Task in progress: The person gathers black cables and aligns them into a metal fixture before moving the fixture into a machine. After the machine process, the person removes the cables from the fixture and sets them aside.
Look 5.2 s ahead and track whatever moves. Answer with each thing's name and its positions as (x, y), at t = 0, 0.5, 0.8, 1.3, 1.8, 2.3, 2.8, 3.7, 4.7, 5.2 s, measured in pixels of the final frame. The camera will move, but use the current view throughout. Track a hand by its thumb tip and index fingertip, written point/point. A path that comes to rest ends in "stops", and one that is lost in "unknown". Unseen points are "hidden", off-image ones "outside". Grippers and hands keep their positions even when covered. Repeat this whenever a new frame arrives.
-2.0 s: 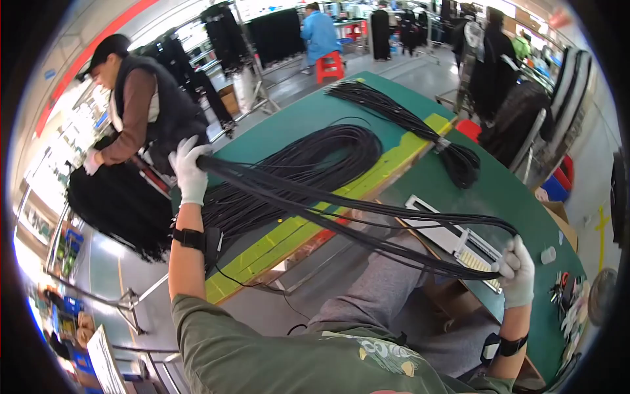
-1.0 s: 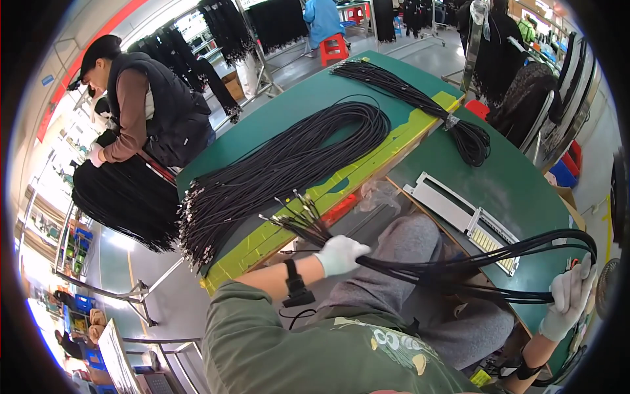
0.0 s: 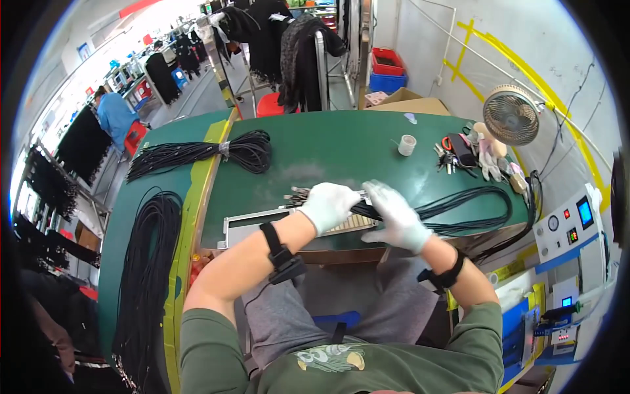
bunch of looped black cables: (418, 214) (417, 209) (418, 210) (409, 207) (397, 199) (392, 198) stops
left hand: (346, 215)/(350, 203) (281, 221)/(278, 206) (286, 243)/(277, 221) (290, 230)/(281, 210) (291, 225)/(288, 211) (306, 236)/(299, 231) (304, 237)/(299, 235) (286, 226)/(284, 220) (289, 225)/(284, 223) (286, 230)/(285, 229)
right hand: (372, 218)/(371, 182) (370, 199)/(374, 193) (358, 213)/(365, 199) (344, 198)/(344, 183) (333, 215)/(335, 207) (317, 235)/(320, 226) (305, 239)/(309, 232) (331, 228)/(333, 225) (339, 214)/(342, 209) (326, 225)/(326, 219)

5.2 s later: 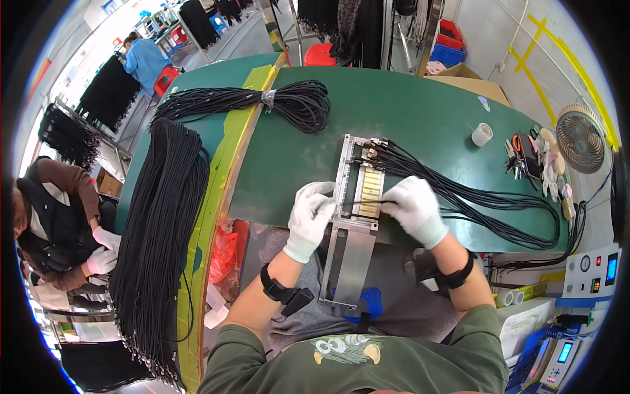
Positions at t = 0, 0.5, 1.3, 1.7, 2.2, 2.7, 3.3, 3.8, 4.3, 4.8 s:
left hand: (334, 209)/(333, 207) (334, 202)/(332, 195) (363, 224)/(365, 209) (355, 210)/(352, 201) (359, 215)/(353, 213) (336, 199)/(332, 198) (334, 197)/(332, 191) (367, 221)/(367, 206) (352, 202)/(344, 200) (340, 194)/(335, 191)
right hand: (382, 211)/(384, 203) (390, 211)/(392, 208) (404, 179)/(408, 174) (403, 189)/(407, 185) (364, 225)/(366, 210) (388, 207)/(391, 204) (396, 207)/(399, 205) (397, 189)/(403, 186) (374, 208)/(377, 201) (386, 205)/(388, 200)

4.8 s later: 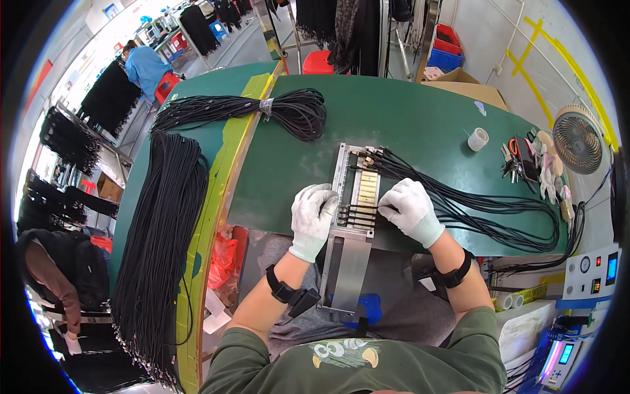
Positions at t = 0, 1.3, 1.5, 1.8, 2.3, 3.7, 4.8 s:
left hand: (337, 201)/(333, 198) (358, 211)/(354, 200) (348, 201)/(341, 197) (351, 207)/(344, 205) (355, 208)/(347, 207) (361, 217)/(362, 201) (364, 205)/(354, 202)
right hand: (382, 211)/(385, 207) (399, 180)/(404, 177) (382, 200)/(387, 194) (360, 214)/(367, 210) (360, 215)/(367, 209) (385, 192)/(390, 188) (371, 211)/(377, 202)

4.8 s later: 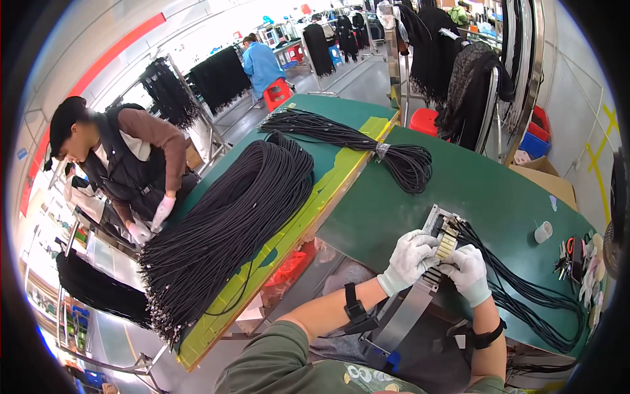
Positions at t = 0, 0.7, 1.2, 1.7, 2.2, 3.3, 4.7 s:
bunch of looped black cables: (512, 288) (517, 288) (517, 293) (513, 288) (516, 286) (527, 299) (518, 290)
left hand: (437, 263)/(430, 257) (426, 248)/(422, 245) (418, 244)/(418, 238) (416, 243)/(416, 239) (429, 253)/(430, 244) (439, 254)/(434, 250) (435, 265)/(432, 260)
right hand: (440, 270)/(448, 263) (452, 263)/(453, 257) (455, 261)/(458, 259) (455, 259)/(457, 256) (450, 260)/(453, 256) (465, 267)/(469, 264) (441, 273)/(446, 266)

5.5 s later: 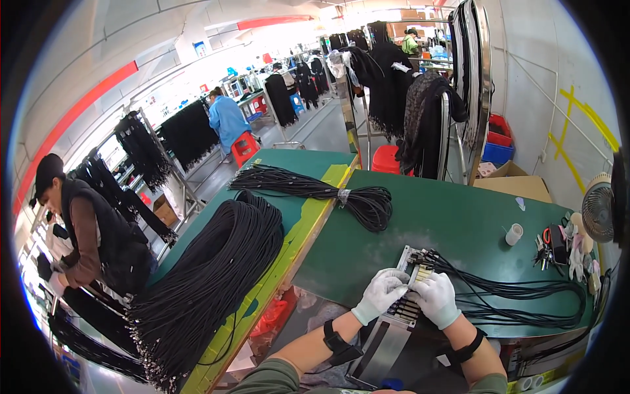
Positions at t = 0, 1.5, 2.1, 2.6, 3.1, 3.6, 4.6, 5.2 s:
left hand: (405, 291)/(404, 289) (404, 287)/(406, 276) (412, 290)/(409, 282) (412, 286)/(407, 281) (394, 275)/(392, 271) (393, 275)/(393, 270) (409, 282)/(404, 278) (396, 272)/(394, 269)
right hand: (410, 297)/(414, 289) (431, 292)/(436, 289) (447, 275)/(452, 273) (422, 292)/(428, 287) (433, 289)/(435, 286) (435, 286)/(437, 284) (419, 288)/(422, 283) (432, 282)/(435, 280)

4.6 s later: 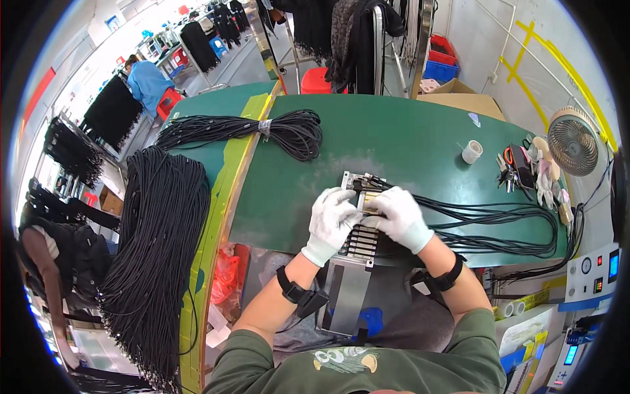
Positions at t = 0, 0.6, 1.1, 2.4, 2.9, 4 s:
left hand: (357, 214)/(350, 209) (340, 204)/(337, 201) (339, 203)/(337, 196) (358, 211)/(353, 207) (342, 201)/(339, 196) (364, 211)/(360, 199)
right hand: (369, 219)/(372, 213) (384, 210)/(387, 207) (389, 209)/(392, 207) (373, 212)/(375, 205) (388, 206)/(390, 204) (400, 189)/(405, 187)

